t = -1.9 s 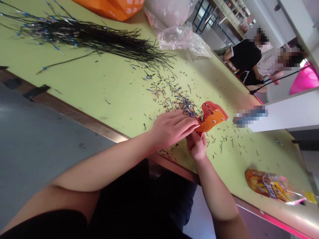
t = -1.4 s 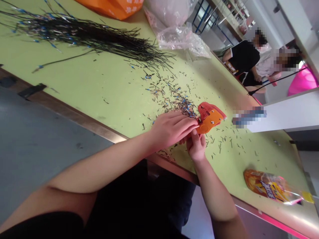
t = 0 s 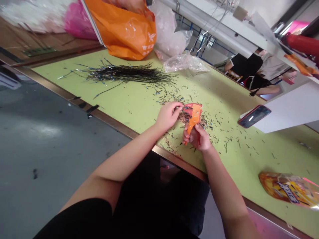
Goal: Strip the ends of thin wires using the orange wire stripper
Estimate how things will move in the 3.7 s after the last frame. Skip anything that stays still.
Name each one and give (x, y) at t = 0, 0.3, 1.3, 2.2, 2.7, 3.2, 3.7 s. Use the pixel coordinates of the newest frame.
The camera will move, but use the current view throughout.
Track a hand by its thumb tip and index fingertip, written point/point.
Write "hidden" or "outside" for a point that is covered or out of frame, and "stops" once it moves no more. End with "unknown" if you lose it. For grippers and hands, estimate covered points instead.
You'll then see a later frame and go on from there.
left hand: (181, 107)/(183, 107) (182, 107)/(184, 107) (180, 109)/(182, 109) (179, 110)/(183, 110) (179, 109)/(183, 110) (179, 110)/(183, 110) (175, 111)/(183, 110)
right hand: (195, 124)/(187, 129) (195, 124)/(187, 130) (189, 124)/(187, 132) (197, 122)/(184, 131) (191, 123)/(187, 133) (190, 123)/(187, 133) (185, 127)/(184, 137)

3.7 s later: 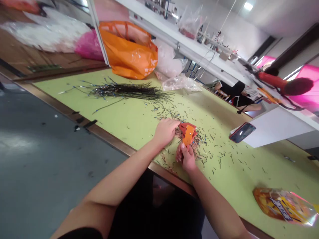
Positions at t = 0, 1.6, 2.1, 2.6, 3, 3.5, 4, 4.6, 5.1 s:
orange wire stripper: (188, 136) (196, 135) (196, 134) (199, 133) (195, 133) (194, 135) (194, 134) (194, 134) (192, 134)
left hand: (172, 126)/(179, 125) (202, 144)/(205, 142) unknown
right hand: (182, 143)/(180, 152) (203, 140)/(187, 146) (203, 141)/(186, 145) (204, 140)/(187, 147) (202, 134)/(187, 145) (200, 138)/(185, 146) (198, 138)/(186, 147) (196, 138)/(185, 145) (195, 138)/(183, 145)

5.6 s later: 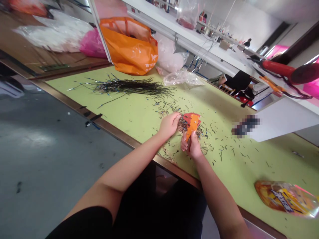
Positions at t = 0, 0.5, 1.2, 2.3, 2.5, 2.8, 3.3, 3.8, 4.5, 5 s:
orange wire stripper: (192, 126) (190, 127) (180, 129) (199, 129) (196, 128) (191, 129) (193, 129) (194, 128) (194, 128) (209, 128)
short thin black wire: (183, 116) (181, 116) hidden (181, 115) (183, 116) (184, 117) (185, 117) (185, 117) (184, 117) (178, 111)
left hand: (179, 116)/(182, 118) (178, 116)/(179, 119) (177, 118)/(178, 119) (179, 116)/(180, 121) (179, 116)/(180, 121) (180, 117)/(182, 119) (179, 117)/(183, 118) (180, 117)/(183, 118) (179, 119)/(182, 120) (173, 109)/(176, 112)
right hand: (193, 130)/(185, 139) (199, 130)/(182, 139) (184, 134)/(173, 135) (192, 126)/(192, 136) (191, 128)/(188, 134) (190, 130)/(184, 136) (192, 129)/(185, 136) (191, 129)/(186, 137) (187, 129)/(187, 139) (205, 128)/(199, 130)

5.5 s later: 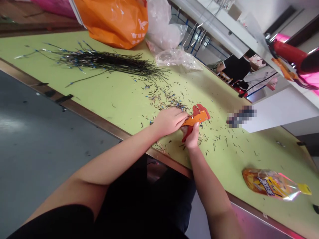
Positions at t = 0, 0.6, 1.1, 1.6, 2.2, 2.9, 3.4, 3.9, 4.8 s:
orange wire stripper: (197, 118) (200, 118) (201, 118) (200, 117) (191, 117) (187, 119) (189, 118) stops
short thin black wire: (190, 116) (192, 117) (192, 118) (192, 118) (183, 107) (181, 109) (182, 108) stops
left hand: (186, 117)/(186, 116) (187, 121)/(188, 120) (187, 122)/(188, 123) (187, 122)/(188, 123) (179, 107)/(182, 111) (175, 109)/(178, 111) (175, 110)/(178, 109) (175, 110)/(178, 111) (171, 108)/(177, 108)
right hand: (198, 121)/(184, 117) (200, 121)/(188, 117) (200, 121)/(187, 121) (197, 120)/(186, 127) (200, 116)/(182, 126) (191, 118)/(180, 128) (193, 117)/(180, 127) (191, 117)/(181, 127) (188, 121)/(180, 129)

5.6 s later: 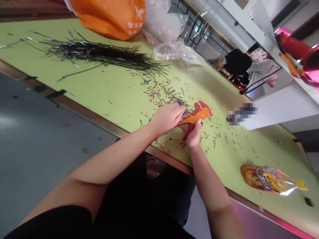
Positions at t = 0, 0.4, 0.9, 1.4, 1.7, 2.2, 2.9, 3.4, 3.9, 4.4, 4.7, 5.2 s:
orange wire stripper: (198, 116) (200, 116) (201, 119) (202, 118) (203, 118) (200, 115) (189, 117) stops
short thin black wire: (187, 110) (191, 114) (192, 116) (192, 116) (192, 116) (192, 115) (182, 103) stops
left hand: (182, 111)/(184, 111) (186, 115)/(187, 117) (186, 118)/(185, 121) (186, 118)/(185, 122) (187, 119)/(185, 123) (186, 117)/(186, 121) (176, 104)/(181, 104) (175, 103)/(179, 103) stops
right hand: (200, 117)/(185, 117) (198, 120)/(187, 115) (197, 123)/(185, 118) unknown

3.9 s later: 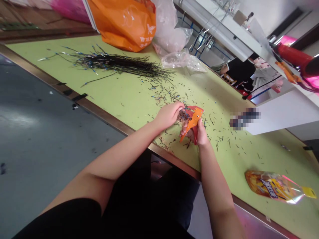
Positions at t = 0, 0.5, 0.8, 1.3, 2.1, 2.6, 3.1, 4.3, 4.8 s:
orange wire stripper: (193, 120) (193, 119) (192, 119) (192, 119) (204, 119) (202, 120) (203, 124) (209, 127) (209, 127)
short thin black wire: (186, 108) (187, 108) (187, 109) (186, 107) (178, 100) (193, 117) (194, 119) (197, 124) (197, 123)
left hand: (180, 108)/(183, 109) (181, 108)/(184, 109) (181, 108)/(183, 109) (180, 107)/(183, 107) (174, 102)/(178, 104) (188, 117)/(190, 117) (187, 119)/(192, 120) (191, 131)/(198, 131) (191, 131)/(198, 131)
right hand: (201, 117)/(185, 126) (203, 117)/(184, 126) (195, 118)/(185, 127) (186, 118)/(183, 128) (198, 118)/(192, 126) (202, 123)/(188, 122) (200, 129)/(191, 121) (205, 132)/(192, 125) (205, 130)/(193, 126)

